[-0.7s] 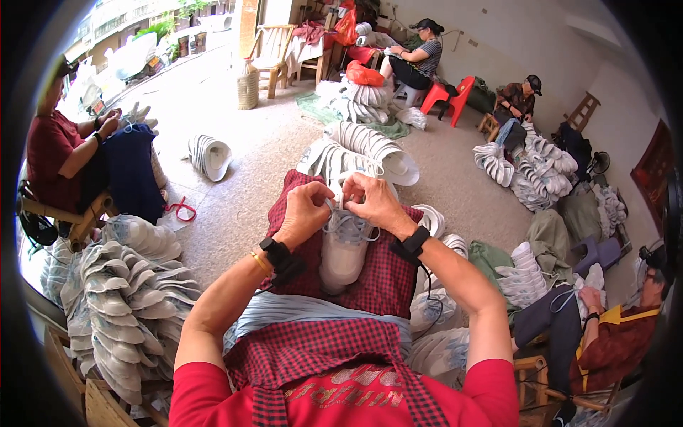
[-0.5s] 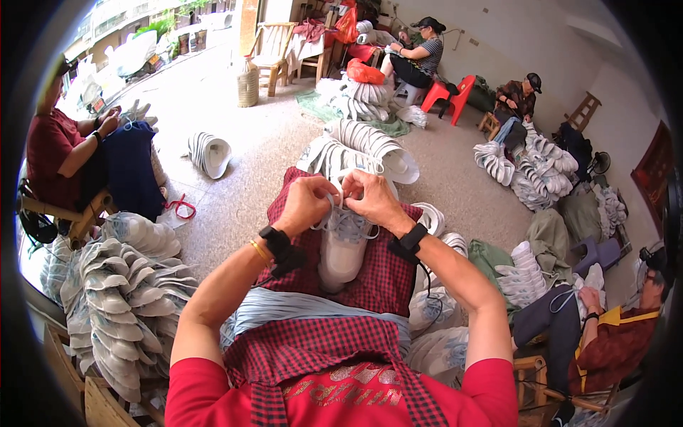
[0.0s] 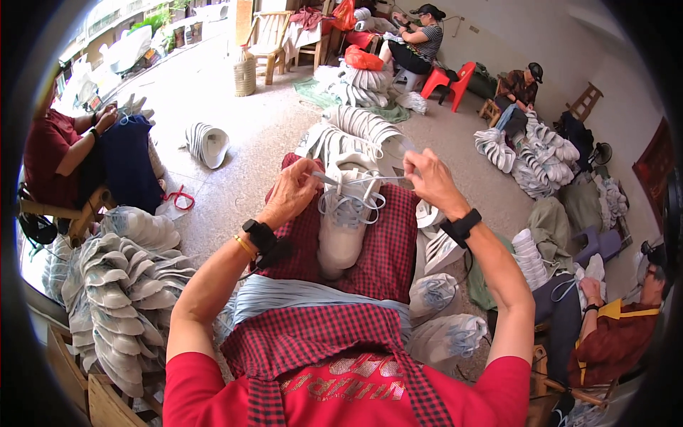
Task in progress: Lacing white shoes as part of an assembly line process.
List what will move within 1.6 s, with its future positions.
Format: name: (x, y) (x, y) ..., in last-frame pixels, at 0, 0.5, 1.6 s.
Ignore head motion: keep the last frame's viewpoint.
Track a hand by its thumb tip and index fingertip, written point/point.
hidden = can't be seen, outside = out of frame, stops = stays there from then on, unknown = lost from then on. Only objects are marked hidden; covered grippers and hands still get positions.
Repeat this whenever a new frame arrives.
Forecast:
white shoe upper with light blue lace: (344, 221) (343, 219) (421, 196)
light blue shoelace: (350, 201) (346, 202) (452, 179)
left hand: (314, 178)/(318, 174) (296, 186)/(301, 178) (336, 149)/(341, 147)
right hand: (409, 175)/(410, 170) (349, 173)/(352, 170) (452, 172)/(433, 165)

